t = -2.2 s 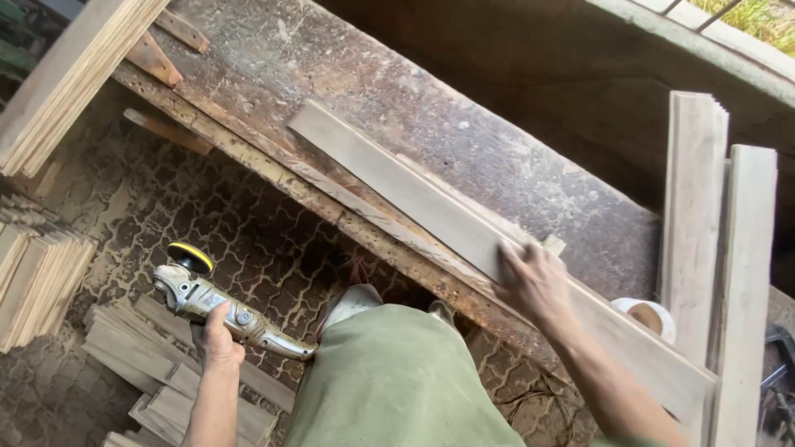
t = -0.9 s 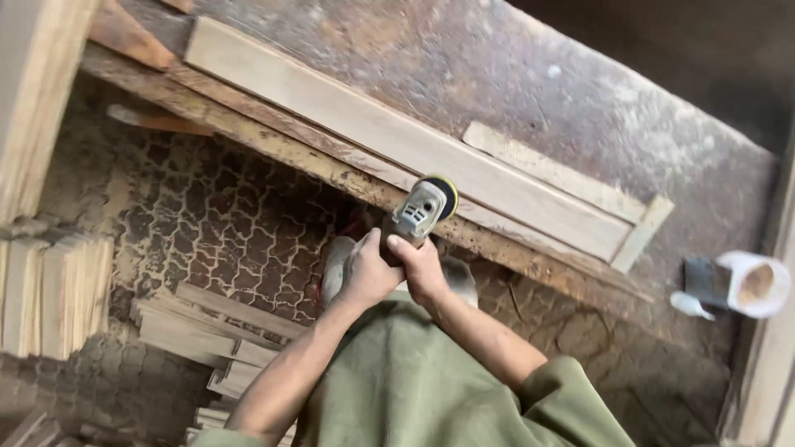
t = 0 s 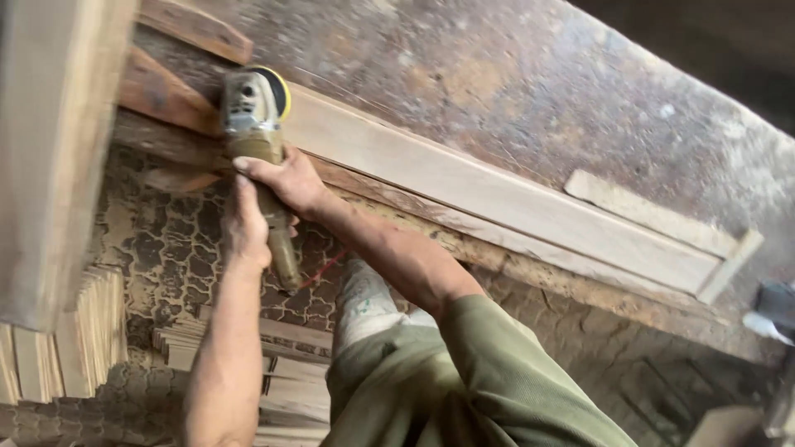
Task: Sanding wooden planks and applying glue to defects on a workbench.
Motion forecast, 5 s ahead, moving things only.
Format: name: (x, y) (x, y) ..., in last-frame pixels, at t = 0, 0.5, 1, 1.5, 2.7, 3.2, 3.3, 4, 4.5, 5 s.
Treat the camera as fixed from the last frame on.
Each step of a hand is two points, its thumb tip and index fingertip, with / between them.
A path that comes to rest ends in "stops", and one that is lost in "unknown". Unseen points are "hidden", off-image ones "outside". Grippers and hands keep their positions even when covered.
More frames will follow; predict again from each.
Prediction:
angle grinder with yellow sanding pad: (261, 161) (514, 251) (695, 305) (610, 284) (254, 157) (265, 188) (255, 170) (295, 187) (384, 222) (330, 215)
left hand: (242, 171)/(263, 175) (493, 266)/(482, 267) (695, 310)/(657, 304) (606, 305)/(598, 300) (239, 165)/(261, 172) (261, 214)/(280, 205) (245, 198)/(263, 190) (274, 211)/(299, 204) (367, 253)/(365, 254) (324, 235)/(334, 237)
right hand: (238, 169)/(250, 160) (533, 268)/(517, 238) (707, 304)/(694, 290) (621, 291)/(597, 272) (233, 166)/(244, 153) (229, 208)/(247, 183) (235, 190)/(251, 170) (270, 203)/(277, 180) (356, 224)/(348, 231) (311, 227)/(328, 206)

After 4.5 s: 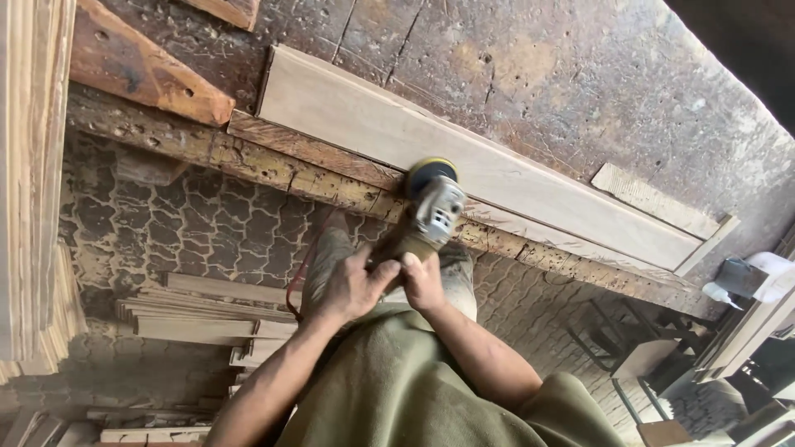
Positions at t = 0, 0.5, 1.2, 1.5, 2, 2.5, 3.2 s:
angle grinder with yellow sanding pad: (414, 236) (358, 232) (687, 304) (598, 275) (305, 212) (573, 286) (567, 338)
long pale wooden plank: (491, 174) (491, 174) (491, 174) (491, 174) (491, 174) (491, 174) (530, 167)
left hand: (393, 266)/(384, 261) (356, 259)/(359, 252) (712, 329)/(663, 309) (603, 295)/(569, 285) (298, 248)/(301, 211) (575, 307)/(553, 296) (596, 367)/(561, 318)
right hand: (392, 247)/(380, 251) (343, 253)/(353, 219) (681, 306)/(661, 308) (594, 271)/(581, 281) (317, 246)/(302, 199) (565, 286)/(550, 286) (573, 271)/(580, 239)

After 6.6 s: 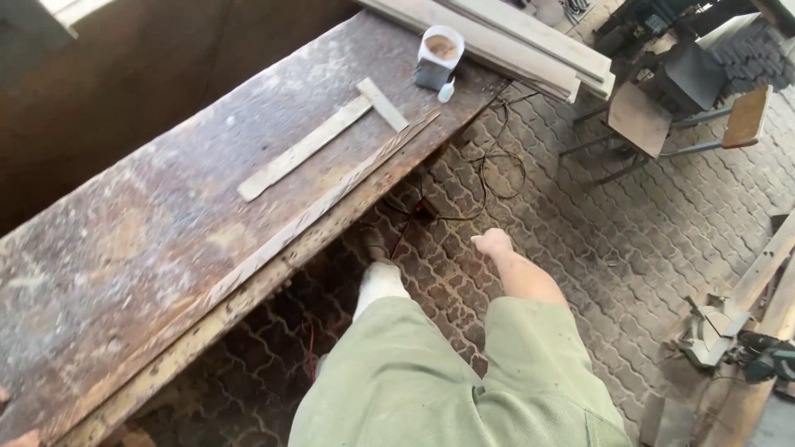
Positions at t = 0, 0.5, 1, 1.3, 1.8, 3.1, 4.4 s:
angle grinder with yellow sanding pad: hidden hidden (340, 383) (364, 338) (313, 389) (243, 288) (183, 331)
long pinkish-brown wooden plank: (466, 35) (439, 26) outside (411, 21) (314, 187) (248, 274) (248, 274)
right hand: (474, 240)/(484, 241) (482, 86)/(496, 56) (506, 36)/(510, 9) (491, 41)/(478, 4) (377, 158)/(339, 144) (334, 218)/(314, 214) (170, 342)/(183, 333)

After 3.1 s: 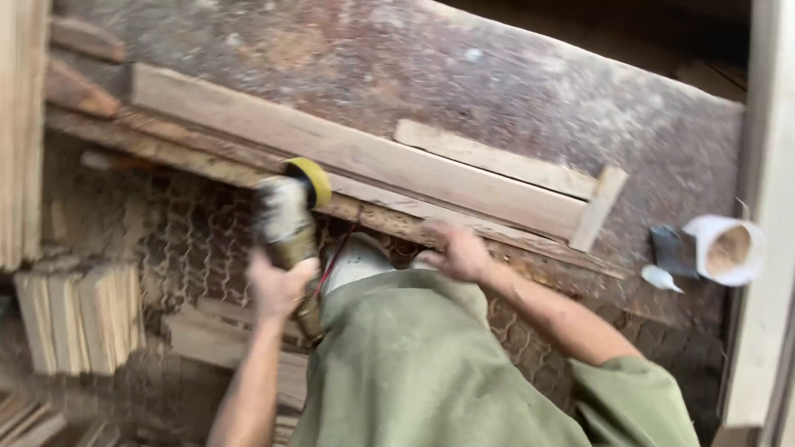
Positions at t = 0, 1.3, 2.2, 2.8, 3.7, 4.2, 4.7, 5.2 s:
angle grinder with yellow sanding pad: (292, 246) (249, 179) (434, 215) (529, 251) (139, 134) (166, 145) (286, 191) (547, 254)
left hand: (318, 256)/(292, 237) (238, 188)/(252, 191) (422, 232)/(428, 231) (529, 253)/(514, 262) (115, 134)/(150, 148) (155, 145)/(185, 161) (273, 196)/(284, 202) (533, 266)/(523, 255)
right hand: (424, 253)/(419, 225) (232, 181)/(250, 176) (415, 218)/(421, 209) (525, 241)/(525, 232) (130, 137)/(138, 125) (151, 144)/(156, 131) (274, 186)/(289, 179) (526, 270)/(535, 251)

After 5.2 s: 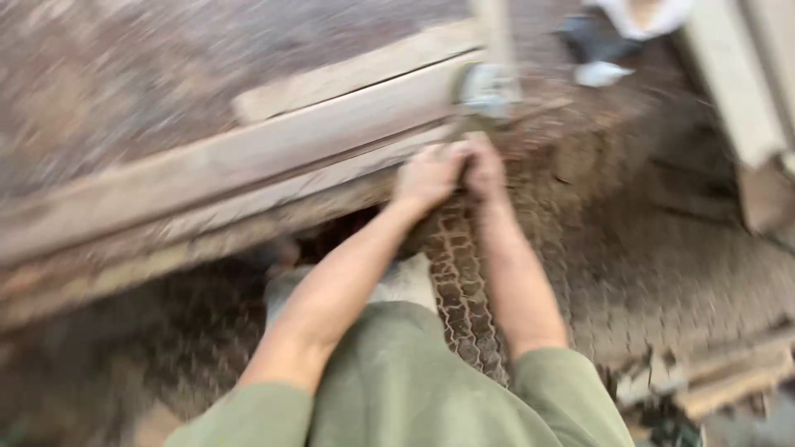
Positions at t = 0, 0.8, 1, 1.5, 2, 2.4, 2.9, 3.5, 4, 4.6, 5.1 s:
angle grinder with yellow sanding pad: (472, 130) (176, 259) (295, 202) (416, 162) (74, 302) (6, 346) (345, 202) (317, 212) (0, 355) outside (18, 332)
left hand: (459, 151)/(447, 148) (156, 274)/(189, 267) (286, 214)/(293, 218) (417, 171)/(410, 178) (56, 319)/(99, 311) outside/(38, 351) (341, 221)/(344, 222) (306, 228)/(317, 231) outside/(26, 356) outside/(26, 350) (4, 349)/(40, 336)
right hand: (469, 160)/(464, 136) (159, 264)/(175, 245) (293, 200)/(295, 190) (433, 151)/(415, 168) (72, 304)/(70, 288) outside/(21, 331) (337, 203)/(336, 191) (320, 208)/(317, 209) outside/(1, 346) outside (12, 345)/(18, 326)

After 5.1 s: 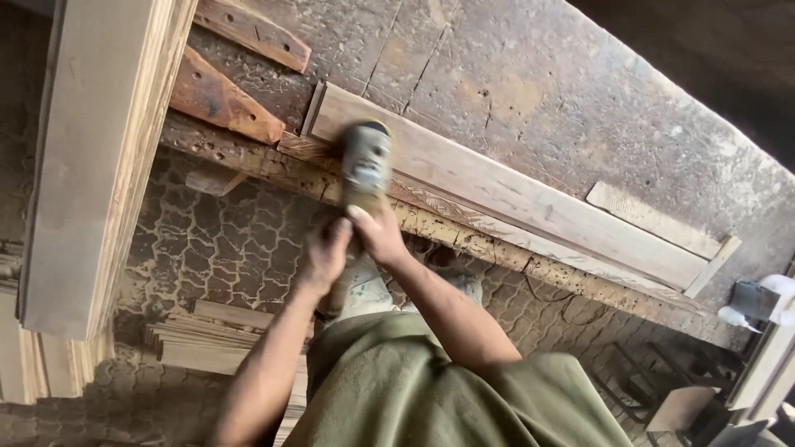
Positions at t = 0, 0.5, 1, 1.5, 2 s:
angle grinder with yellow sanding pad: (359, 205) (356, 205) (466, 256) (687, 301) (467, 238)
left hand: (363, 219)/(361, 218) (345, 216)/(341, 216) (441, 269)/(432, 272) (706, 318)/(664, 313) (474, 246)/(453, 244)
right hand: (345, 211)/(347, 194) (340, 207)/(343, 187) (489, 275)/(478, 248) (681, 305)/(671, 295) (460, 234)/(459, 215)

